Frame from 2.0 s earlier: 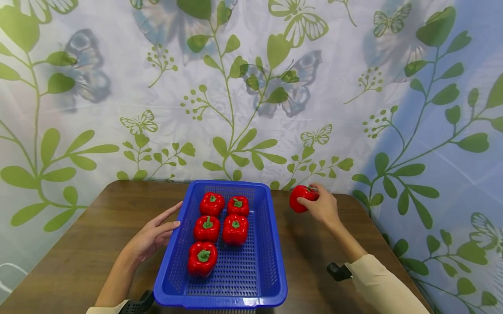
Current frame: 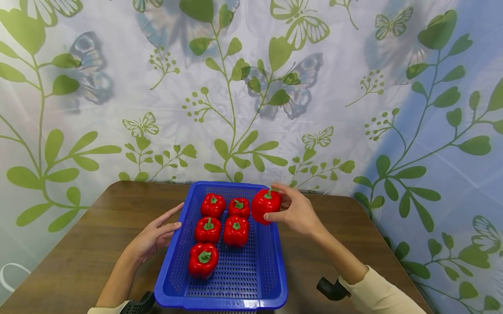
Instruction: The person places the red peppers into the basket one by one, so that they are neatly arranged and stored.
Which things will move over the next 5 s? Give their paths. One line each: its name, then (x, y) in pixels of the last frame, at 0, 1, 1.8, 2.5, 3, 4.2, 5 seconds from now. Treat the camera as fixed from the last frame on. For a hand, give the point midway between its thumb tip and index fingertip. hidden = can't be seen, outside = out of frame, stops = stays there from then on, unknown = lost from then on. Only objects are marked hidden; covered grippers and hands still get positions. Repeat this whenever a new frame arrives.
red bell pepper: (266, 206) (248, 229) (238, 254) (236, 258) stops
right hand: (271, 201) (253, 224) (242, 252) (240, 257) (239, 258) (242, 253) unknown

